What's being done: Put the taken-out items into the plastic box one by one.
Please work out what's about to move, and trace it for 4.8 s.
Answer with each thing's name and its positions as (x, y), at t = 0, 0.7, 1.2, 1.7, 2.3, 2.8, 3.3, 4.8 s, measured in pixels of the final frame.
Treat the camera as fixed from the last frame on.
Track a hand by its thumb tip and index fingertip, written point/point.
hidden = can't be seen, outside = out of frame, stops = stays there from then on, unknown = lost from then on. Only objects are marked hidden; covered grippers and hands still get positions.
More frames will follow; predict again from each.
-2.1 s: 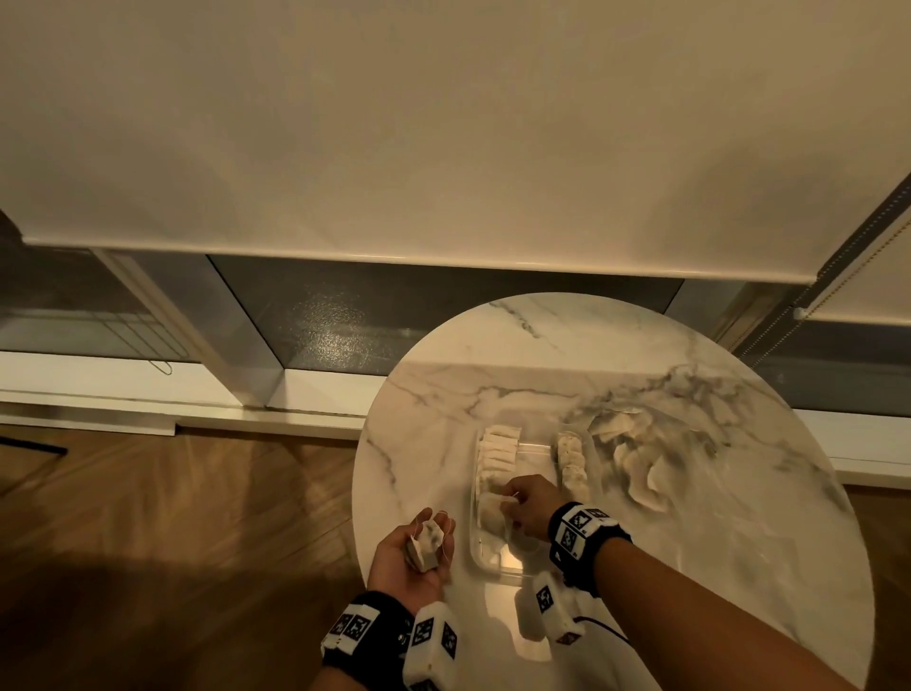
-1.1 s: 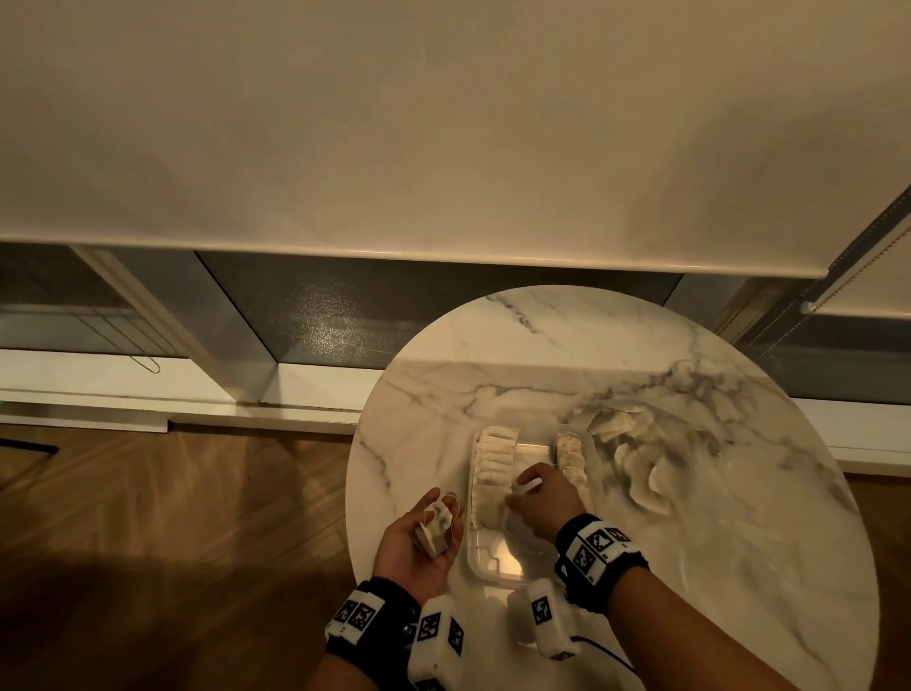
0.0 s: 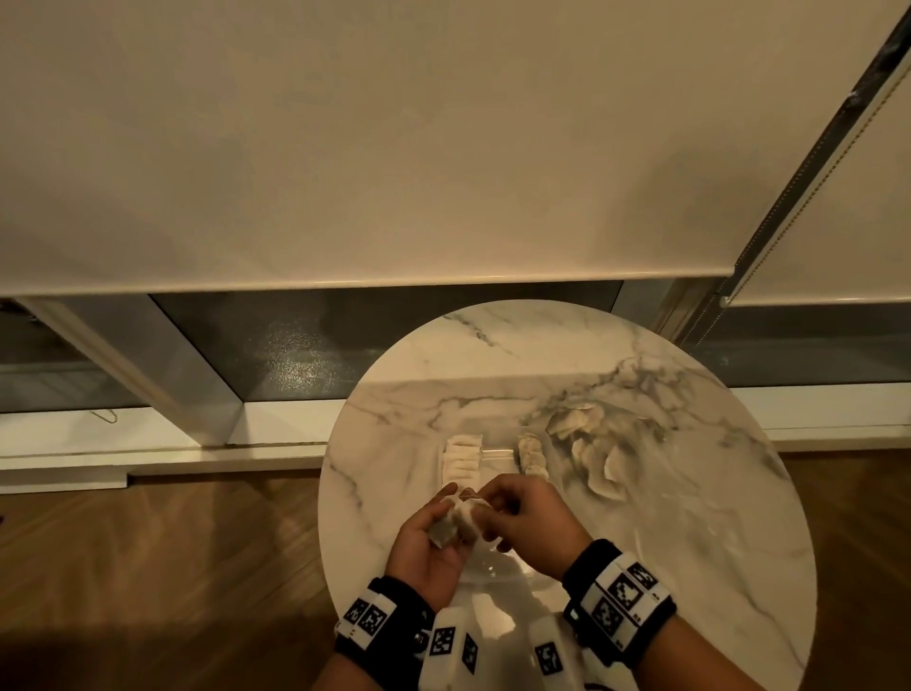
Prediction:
small white tea bag: (471, 517) (535, 494) (536, 504) (536, 500) hidden hidden hidden hidden
small white tea bag: (446, 530) (419, 521) (405, 527) (404, 528) (458, 517) (486, 519) (535, 510) (535, 512)
left hand: (454, 504)/(461, 487) (426, 513)/(425, 503) (411, 513)/(410, 506) (410, 515)/(409, 508) (465, 498)/(466, 492) (479, 505)/(489, 503) (461, 538)/(455, 517) (505, 558)/(496, 539)
right hand: (475, 510)/(475, 510) (535, 493)/(532, 488) (540, 486)/(534, 492) (539, 466)/(536, 471) (478, 507)/(480, 500) (494, 504)/(498, 506) (535, 500)/(534, 502) (539, 491)/(536, 485)

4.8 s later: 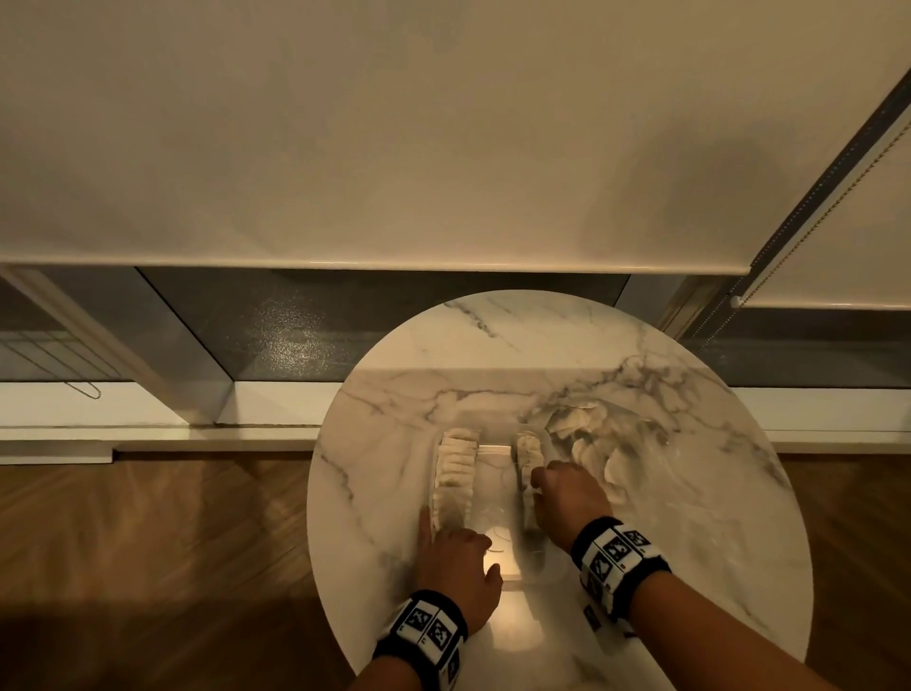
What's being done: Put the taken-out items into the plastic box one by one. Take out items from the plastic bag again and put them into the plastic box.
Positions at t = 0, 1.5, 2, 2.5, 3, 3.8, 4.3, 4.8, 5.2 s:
clear plastic bag: (642, 482) (642, 482) (642, 482) (682, 525) (660, 470) (703, 455) (682, 441) (702, 467) (688, 505)
left hand: (500, 561)/(491, 540) (591, 562)/(593, 560) (703, 609)/(696, 566) (709, 556)/(704, 543) (671, 511)/(674, 474) (698, 453)/(725, 459) (665, 433)/(682, 433) (681, 475)/(706, 479) (652, 526)/(664, 526)
right hand: (538, 493)/(535, 485) (682, 591)/(671, 583) (719, 606)/(699, 583) (721, 609)/(694, 580) (678, 494)/(658, 497) (626, 499)/(595, 453) unknown

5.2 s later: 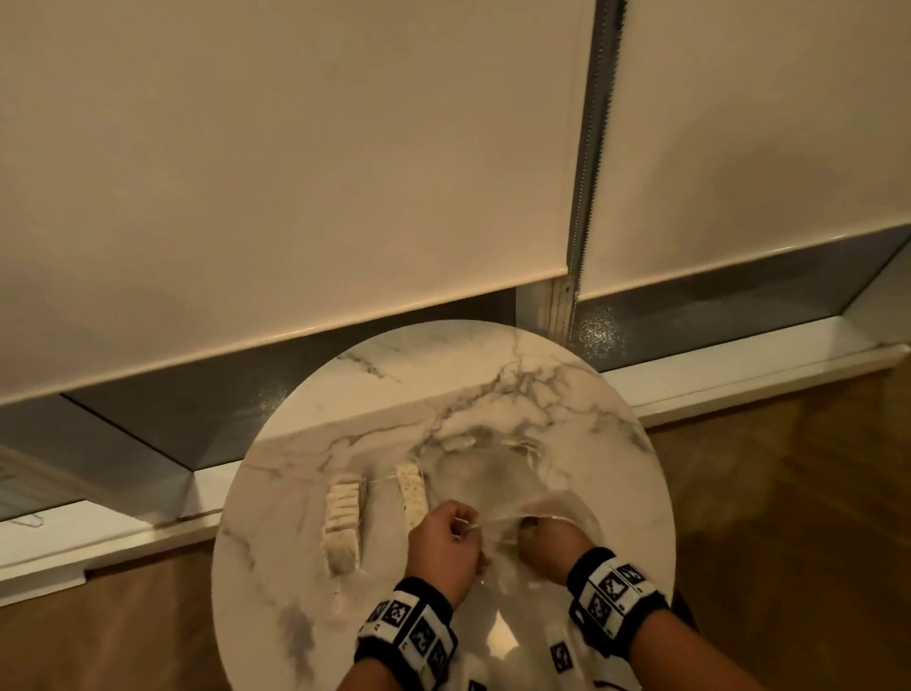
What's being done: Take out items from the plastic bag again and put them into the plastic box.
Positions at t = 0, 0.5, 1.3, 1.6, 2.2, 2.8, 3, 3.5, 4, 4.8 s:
clear plastic bag: (503, 499) (523, 519) (526, 507) stops
bunch of tea bags: hidden (574, 569) (611, 502) (531, 515) (374, 549) (283, 561) (273, 557) (230, 558) (214, 572) (192, 585)
white tea bag: hidden hidden (624, 537) (556, 553) (392, 592) (303, 610) (283, 607) (224, 609) (225, 579) (316, 556)
small white tea bag: hidden hidden hidden hidden (344, 551) (254, 582) (234, 584) (189, 583) (177, 591) (149, 610)
left hand: (472, 526)/(479, 524) (524, 575)/(508, 538) (524, 549)/(531, 538) (480, 499)/(515, 503) (357, 508)/(415, 503) (275, 535)/(319, 529) (252, 539)/(294, 533) (214, 538)/(247, 535) (199, 541)/(240, 532) (175, 558)/(220, 544)
right hand: (524, 532)/(516, 537) (567, 592)/(571, 564) (613, 499)/(595, 474) (538, 514)/(516, 485) (365, 560)/(366, 518) (277, 584)/(288, 505) (274, 589)/(276, 554) (228, 636)/(239, 627) (245, 572)/(252, 570) (330, 548)/(323, 544)

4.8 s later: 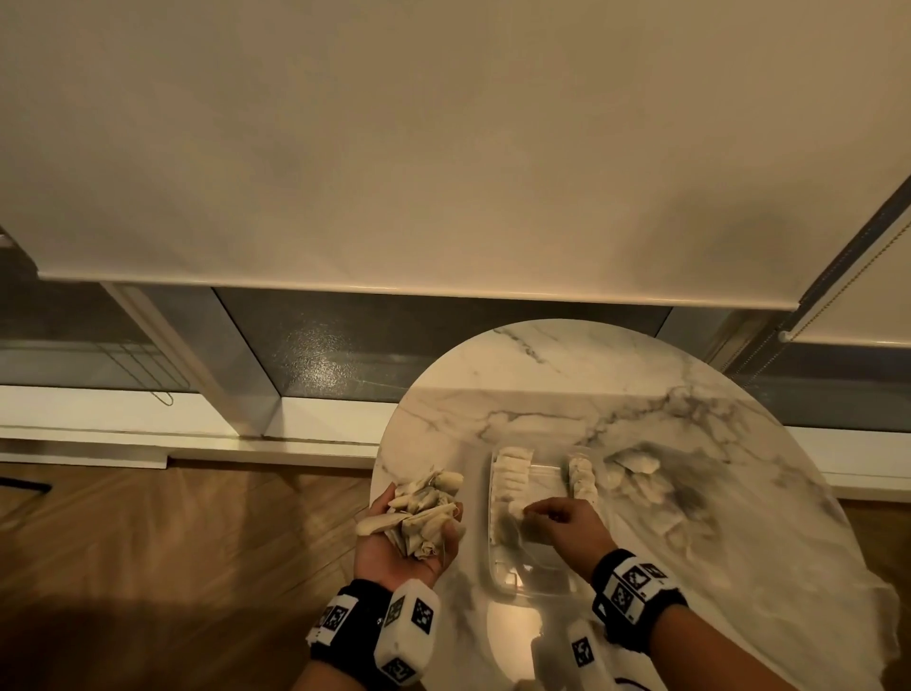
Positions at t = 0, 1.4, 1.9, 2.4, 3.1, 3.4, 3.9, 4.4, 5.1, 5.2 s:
bunch of tea bags: (419, 514) (441, 533) hidden hidden (489, 549) (485, 541) (480, 535) (485, 525) (495, 524) (496, 524)
small white tea bag: (379, 524) (401, 541) (489, 545) (491, 542) (589, 489) (586, 499) (583, 490) stops
left hand: (405, 482)/(447, 482) (428, 496)/(467, 506) unknown
right hand: (530, 520)/(525, 513) (517, 518)/(516, 511) (491, 560)/(484, 534) (504, 552)/(490, 542) (589, 482)/(585, 463) (589, 478)/(586, 474) (599, 484)/(584, 461) (577, 479)/(568, 473) (580, 486)/(577, 458) (582, 484)/(573, 458)

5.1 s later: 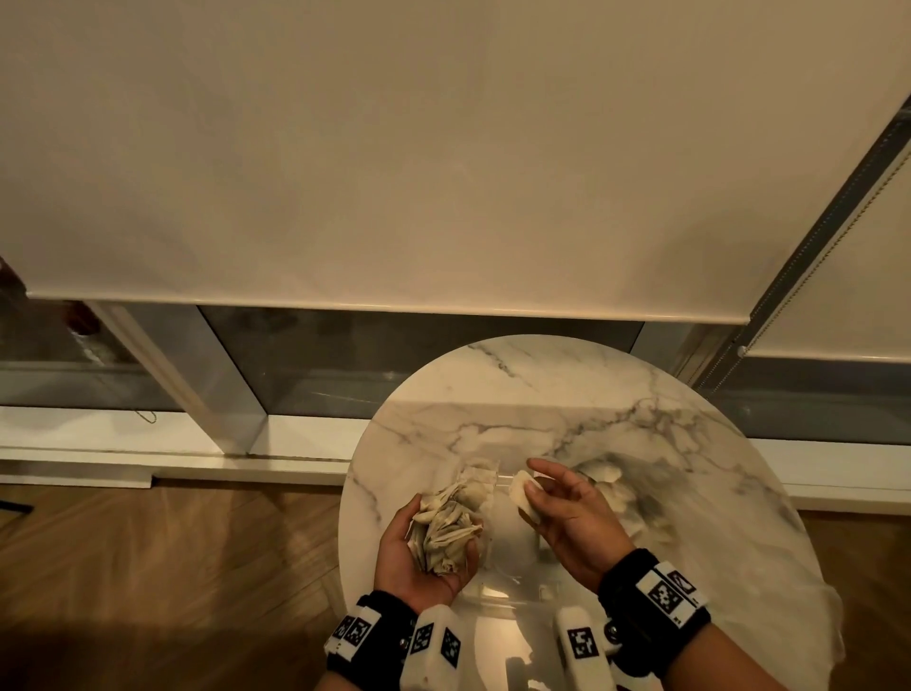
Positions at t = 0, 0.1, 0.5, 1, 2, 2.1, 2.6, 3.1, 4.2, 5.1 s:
bunch of tea bags: (447, 529) (448, 529) (446, 535) (440, 539) (430, 535) (432, 537) (444, 534) (442, 532) (418, 535) (418, 533)
small white tea bag: (525, 494) (529, 495) (542, 494) (547, 503) (550, 540) (549, 547) hidden hidden hidden hidden
small white tea bag: hidden hidden hidden hidden hidden hidden (458, 537) (454, 533) (535, 509) (549, 550)
left hand: (433, 494)/(471, 500) (433, 495)/(470, 501) (433, 500)/(471, 506) (428, 505)/(466, 510) (415, 502)/(455, 507) (417, 503)/(456, 509) (430, 500)/(467, 507) (428, 499)/(470, 511) (408, 502)/(446, 507) (405, 501)/(446, 508)
right hand: (526, 490)/(525, 463) (529, 488)/(522, 464) (541, 478)/(541, 475) (548, 503)/(549, 501) (557, 520)/(555, 523) (560, 520)/(555, 518) (485, 534)/(481, 530) (472, 530)/(472, 529) (534, 502)/(546, 514) (554, 527)/(556, 532)

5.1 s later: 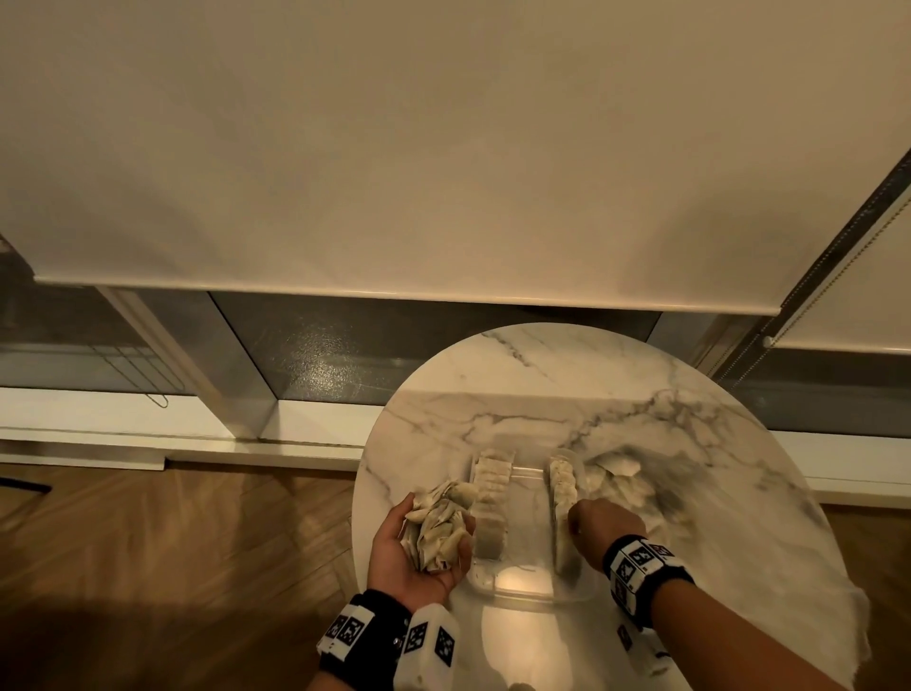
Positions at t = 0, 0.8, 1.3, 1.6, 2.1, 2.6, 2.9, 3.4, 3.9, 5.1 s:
bunch of tea bags: (436, 527) (452, 520) (452, 519) (448, 520) (448, 521) (429, 524) (430, 526) (442, 523) (444, 518) (513, 541)
small white tea bag: hidden (469, 536) (465, 530) (493, 503) (533, 473) (545, 523) (558, 537) (566, 554) (570, 560) (593, 588)
left hand: (422, 494)/(464, 503) (444, 480)/(484, 489) (442, 481)/(482, 487) (446, 483)/(484, 488) (441, 487)/(480, 497) (420, 490)/(457, 498) (419, 493)/(458, 503) (433, 488)/(472, 500) (432, 484)/(471, 493) (505, 504)/(543, 511)
right hand: (572, 522)/(573, 526) (480, 537)/(482, 520) (476, 527)/(482, 526) (502, 489)/(506, 493) (525, 497)/(530, 469) (537, 521)/(543, 499) (569, 539)/(557, 511) (579, 558)/(559, 539) (573, 542)/(551, 525) (545, 510)/(552, 515)

